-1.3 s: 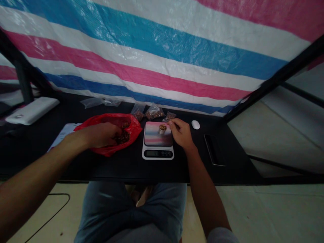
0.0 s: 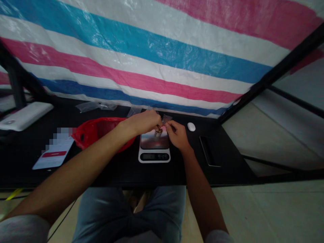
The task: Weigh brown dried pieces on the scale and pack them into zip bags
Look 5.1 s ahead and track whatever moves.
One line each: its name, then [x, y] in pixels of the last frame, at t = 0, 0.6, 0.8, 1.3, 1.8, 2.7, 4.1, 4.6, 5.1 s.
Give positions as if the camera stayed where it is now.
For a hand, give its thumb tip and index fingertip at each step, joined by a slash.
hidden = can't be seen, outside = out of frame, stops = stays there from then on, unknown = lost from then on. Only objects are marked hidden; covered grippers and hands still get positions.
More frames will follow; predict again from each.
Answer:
right hand: [165, 125]/[163, 128] [166, 126]/[163, 127] [169, 131]/[166, 131] [176, 141]/[173, 141] [172, 138]/[170, 140] [163, 127]/[160, 128] [165, 126]/[162, 126] [176, 145]/[174, 145] [163, 130]/[161, 130]

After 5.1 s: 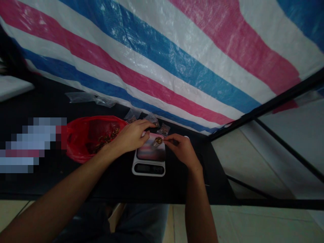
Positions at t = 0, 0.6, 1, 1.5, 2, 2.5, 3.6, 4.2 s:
clear zip bag: [151, 119] [151, 119] [151, 119] [152, 118] [141, 110] [145, 139] [149, 141] [151, 140]
left hand: [147, 132]/[155, 127] [147, 131]/[155, 127] [144, 121]/[146, 119] [156, 123]/[153, 107] [147, 116]/[147, 98] [147, 145]/[153, 125] [151, 147]/[155, 128] [153, 147]/[157, 127]
right hand: [164, 141]/[162, 141] [164, 140]/[160, 140] [169, 131]/[167, 132] [168, 141]/[164, 138] [161, 146]/[161, 138] [158, 146]/[159, 137] [155, 145]/[153, 138] [153, 143]/[154, 131]

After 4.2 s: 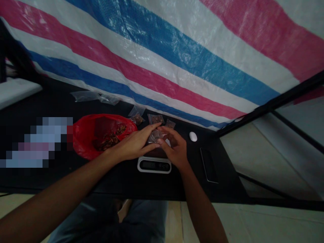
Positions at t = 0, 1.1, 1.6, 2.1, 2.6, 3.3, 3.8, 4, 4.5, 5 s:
red plastic bag: [102, 136] [102, 136] [102, 136] [102, 136] [102, 136] [102, 136] [102, 136] [110, 140] [108, 137] [106, 140]
clear zip bag: [156, 137] [152, 136] [154, 134] [157, 140] [156, 138] [157, 141] [163, 130] [178, 113] [160, 124] [160, 124]
small clump of brown dried pieces: [158, 138] [147, 133] [149, 136] [156, 143] [156, 140] [159, 136] [161, 134] [177, 113] [160, 125] [160, 125]
left hand: [158, 144]/[161, 124] [152, 134]/[152, 114] [159, 142]/[159, 121] [159, 134]/[161, 136] [158, 132]/[158, 134] [160, 139]/[159, 141] [148, 121]/[149, 123] [119, 118]/[111, 112] [98, 123]/[104, 121] [116, 124]/[118, 116]
right hand: [158, 140]/[158, 128] [159, 147]/[158, 135] [163, 139]/[162, 141] [166, 138]/[166, 138] [165, 136]/[165, 139] [161, 140]/[162, 143] [174, 128]/[174, 131] [181, 117]/[181, 117] [126, 140]/[125, 132] [146, 125]/[143, 127]

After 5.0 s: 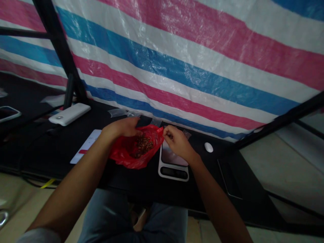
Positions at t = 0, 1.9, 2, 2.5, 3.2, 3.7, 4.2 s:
small clump of brown dried pieces: hidden hidden hidden [146, 145] [148, 141] [147, 140] [167, 135]
right hand: [166, 135]/[163, 137] [148, 148]/[143, 148] [148, 147]/[144, 148] [147, 147]/[145, 150] [147, 145]/[145, 143] [147, 143]/[144, 141] [165, 139]/[161, 138]

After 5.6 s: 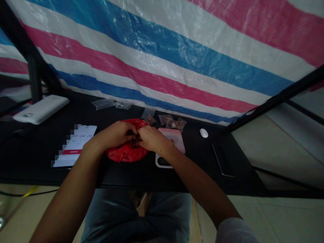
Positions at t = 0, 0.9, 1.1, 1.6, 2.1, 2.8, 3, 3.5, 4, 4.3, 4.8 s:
left hand: [133, 137]/[137, 137] [134, 138]/[139, 138] [136, 138]/[139, 138] [136, 141]/[140, 139] [136, 138]/[140, 139] [170, 134]/[175, 138] [173, 136]/[177, 142] [175, 140]/[181, 141] [157, 134]/[160, 137] [153, 144]/[155, 145] [152, 143]/[153, 145]

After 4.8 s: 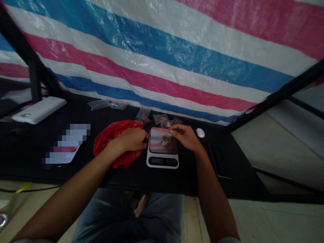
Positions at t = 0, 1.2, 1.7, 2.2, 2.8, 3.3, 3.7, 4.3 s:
left hand: [144, 143]/[146, 144] [141, 131]/[143, 134] [130, 141]/[135, 143] [132, 133]/[138, 136] [164, 137]/[168, 142] [166, 138]/[173, 141] [147, 126]/[149, 130] [133, 137]/[137, 136]

